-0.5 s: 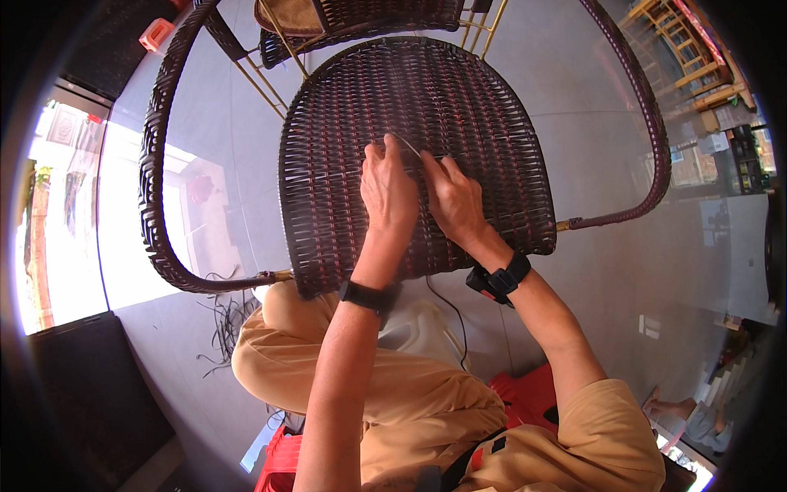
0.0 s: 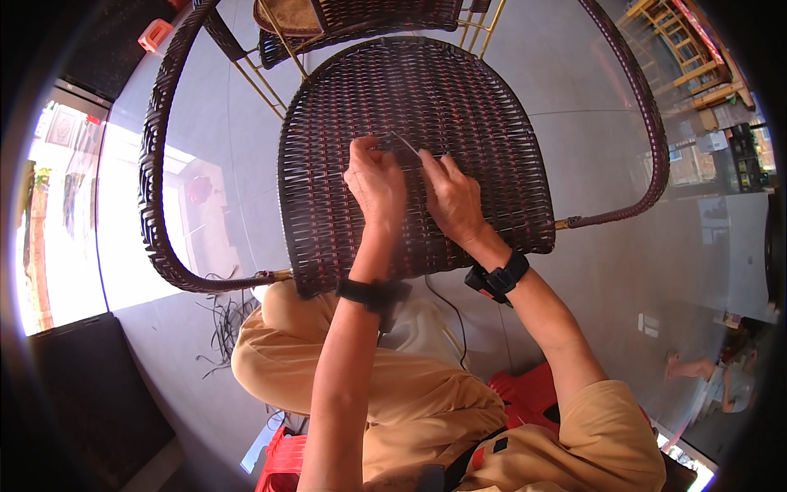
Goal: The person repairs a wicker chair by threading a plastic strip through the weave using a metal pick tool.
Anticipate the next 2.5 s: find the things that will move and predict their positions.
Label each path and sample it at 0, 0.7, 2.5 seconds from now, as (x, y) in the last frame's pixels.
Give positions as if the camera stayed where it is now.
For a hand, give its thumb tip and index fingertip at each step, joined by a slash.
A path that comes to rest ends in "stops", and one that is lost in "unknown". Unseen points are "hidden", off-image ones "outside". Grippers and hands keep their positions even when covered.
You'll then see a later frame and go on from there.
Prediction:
metal pick with yellow-black handle: (417, 154) (417, 155) (396, 114)
right hand: (430, 173)/(423, 150) (429, 173)/(423, 151) (393, 126)/(400, 122)

